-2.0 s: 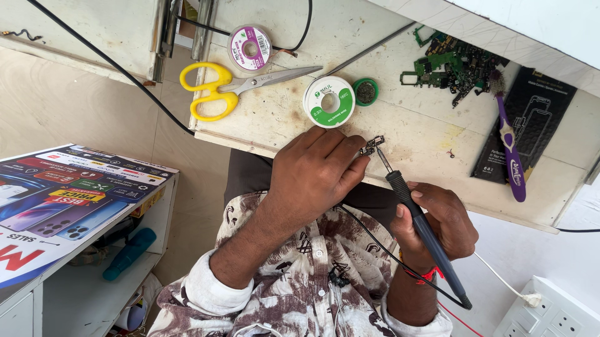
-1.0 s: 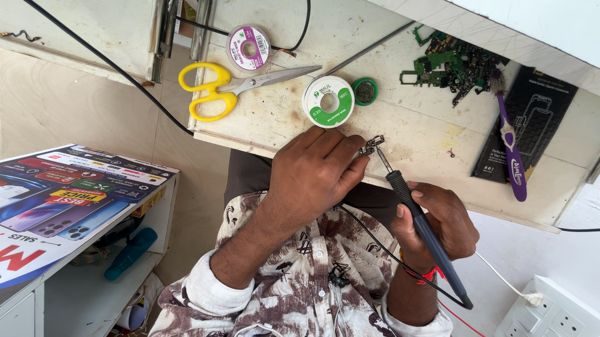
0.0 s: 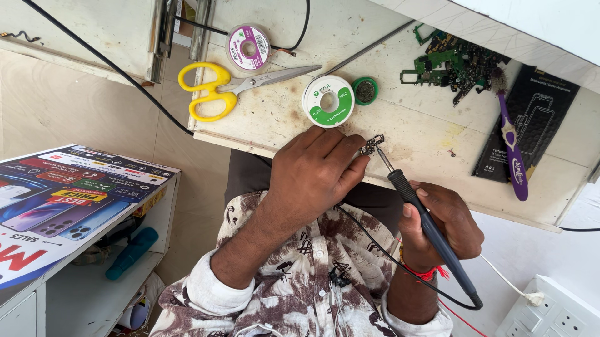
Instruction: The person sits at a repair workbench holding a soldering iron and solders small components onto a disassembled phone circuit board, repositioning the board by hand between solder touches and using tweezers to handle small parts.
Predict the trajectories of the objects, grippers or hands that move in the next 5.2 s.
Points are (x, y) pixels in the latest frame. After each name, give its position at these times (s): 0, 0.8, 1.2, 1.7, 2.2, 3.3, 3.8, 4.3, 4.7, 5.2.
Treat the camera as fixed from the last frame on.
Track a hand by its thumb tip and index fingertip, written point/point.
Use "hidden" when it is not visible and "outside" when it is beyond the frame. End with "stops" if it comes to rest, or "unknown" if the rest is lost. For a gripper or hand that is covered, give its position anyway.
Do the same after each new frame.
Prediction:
soldering iron with dark blue-grey handle: (425, 217) (434, 219) (440, 220) (430, 220) (426, 219) (424, 237) (448, 241) (480, 225) (479, 225) (497, 235)
right hand: (407, 196)/(425, 193) (425, 203)/(434, 192) (438, 212)/(442, 197) (420, 201)/(433, 193) (417, 199)/(432, 192) (407, 233)/(426, 221) (440, 228)/(463, 222) (465, 204)/(478, 197) (464, 202)/(477, 197) (487, 229)/(503, 219)

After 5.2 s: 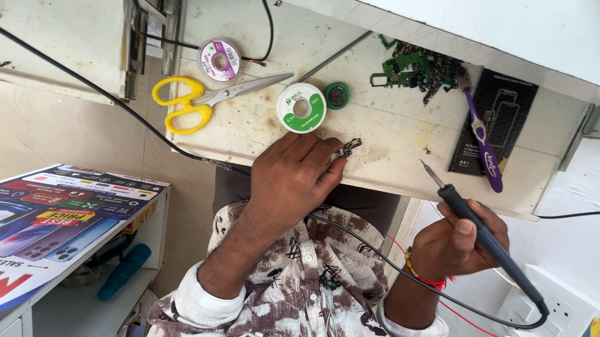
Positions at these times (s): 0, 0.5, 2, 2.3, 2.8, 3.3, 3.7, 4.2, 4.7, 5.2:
soldering iron with dark blue-grey handle: (478, 227) (417, 220) (418, 218) (417, 218) (416, 218) (416, 218) (415, 218) (415, 218) (417, 219) (425, 227)
right hand: (468, 222)/(484, 211) (400, 202)/(413, 190) (396, 195)/(409, 185) (397, 196)/(409, 186) (396, 196)/(409, 187) (395, 196)/(409, 187) (395, 196)/(409, 186) (394, 197)/(408, 187) (396, 197)/(408, 187) (407, 210)/(421, 193)

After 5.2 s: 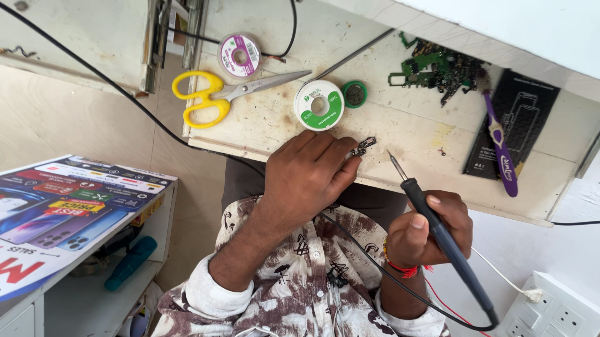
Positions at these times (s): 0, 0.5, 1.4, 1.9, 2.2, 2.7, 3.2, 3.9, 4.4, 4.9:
soldering iron with dark blue-grey handle: (437, 229) (442, 206) (427, 209) (426, 206) (425, 202) (392, 198) (381, 200) (340, 228) (338, 231) (349, 241)
small black phone circuit board: (363, 146) (393, 236) (416, 265) (376, 151) stops
black tweezers: hidden outside outside outside outside outside outside outside (489, 186) (429, 229)
left hand: (355, 161)/(349, 146) (370, 233)/(363, 223) (390, 262)/(389, 247) (364, 158)/(364, 144) (362, 161)/(367, 149) (401, 229)/(381, 196) (379, 223)/(372, 201) (338, 244)/(336, 222) (325, 249)/(341, 233) (334, 244)/(349, 249)
right hand: (419, 211)/(433, 195) (432, 179)/(452, 171) (416, 185)/(438, 179) (417, 185)/(439, 185) (414, 180)/(433, 183) (380, 200)/(394, 185) (380, 210)/(381, 205) outside (478, 180)/(462, 159) (415, 215)/(409, 207)

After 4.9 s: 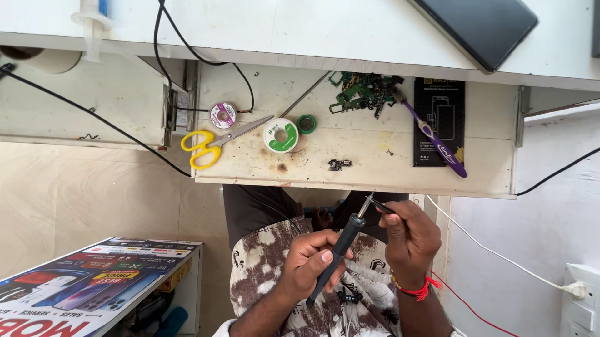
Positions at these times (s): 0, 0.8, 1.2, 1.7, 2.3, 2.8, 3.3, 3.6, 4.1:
soldering iron with dark blue-grey handle: (341, 247) (339, 249) (337, 258) (335, 255) (339, 246) (341, 246) (331, 240) (315, 229) (313, 231)
black tweezers: (392, 213) (398, 216) (408, 204) (419, 204) (411, 220) (441, 205) (432, 198) (393, 160) (376, 131)
left hand: (327, 250)/(345, 257) (324, 246)/(343, 264) (323, 256)/(333, 278) (321, 252)/(331, 275) (338, 259)/(338, 247) (338, 259)/(343, 250) (324, 241)/(336, 245) (313, 232)/(321, 230) (314, 231)/(315, 226)
right hand: (390, 211)/(386, 208) (399, 213)/(399, 205) (409, 206)/(406, 203) (416, 203)/(412, 200) (413, 219)/(415, 216) (440, 203)/(436, 203) (432, 206)/(437, 197) (398, 167)/(403, 157) (377, 180)/(383, 178)

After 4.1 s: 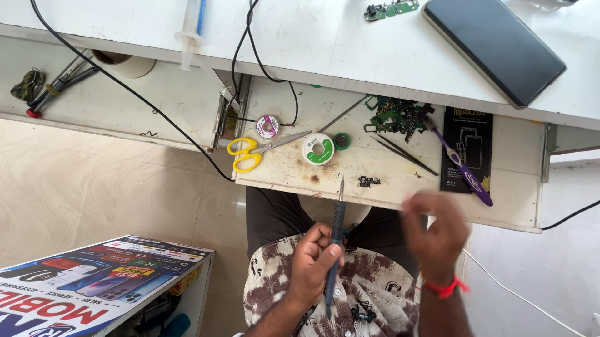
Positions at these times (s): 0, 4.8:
soldering iron with dark blue-grey handle: (335, 245) outside
left hand: (336, 245)/(336, 241) (306, 226)/(304, 226)
right hand: (402, 201)/(408, 199) outside

